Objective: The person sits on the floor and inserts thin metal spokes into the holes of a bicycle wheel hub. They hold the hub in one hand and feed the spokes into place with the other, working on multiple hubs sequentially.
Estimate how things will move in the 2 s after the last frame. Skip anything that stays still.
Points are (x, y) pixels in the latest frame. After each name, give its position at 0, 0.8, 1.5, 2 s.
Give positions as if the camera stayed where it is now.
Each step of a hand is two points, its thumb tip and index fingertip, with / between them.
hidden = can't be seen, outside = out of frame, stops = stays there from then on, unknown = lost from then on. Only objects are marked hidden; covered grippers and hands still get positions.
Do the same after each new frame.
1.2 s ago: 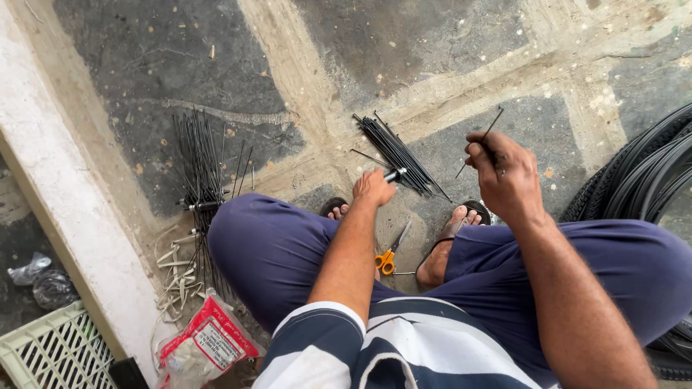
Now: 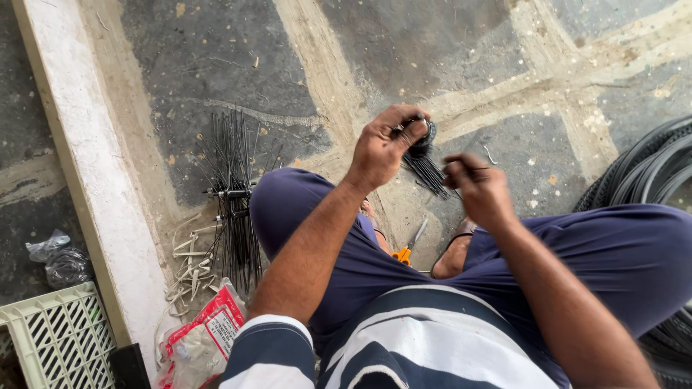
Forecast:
black bicycle wheel hub: (418, 134) (416, 133) (408, 125) (407, 125)
small bunch of black spokes: (465, 172) (520, 103) (481, 140) (450, 164)
left hand: (422, 126)/(427, 117) (424, 126)/(427, 116) (412, 118)/(416, 106) (408, 116)/(415, 104)
right hand: (454, 161)/(445, 160) (497, 86)/(491, 92) (462, 135)/(453, 128) (438, 159)/(432, 162)

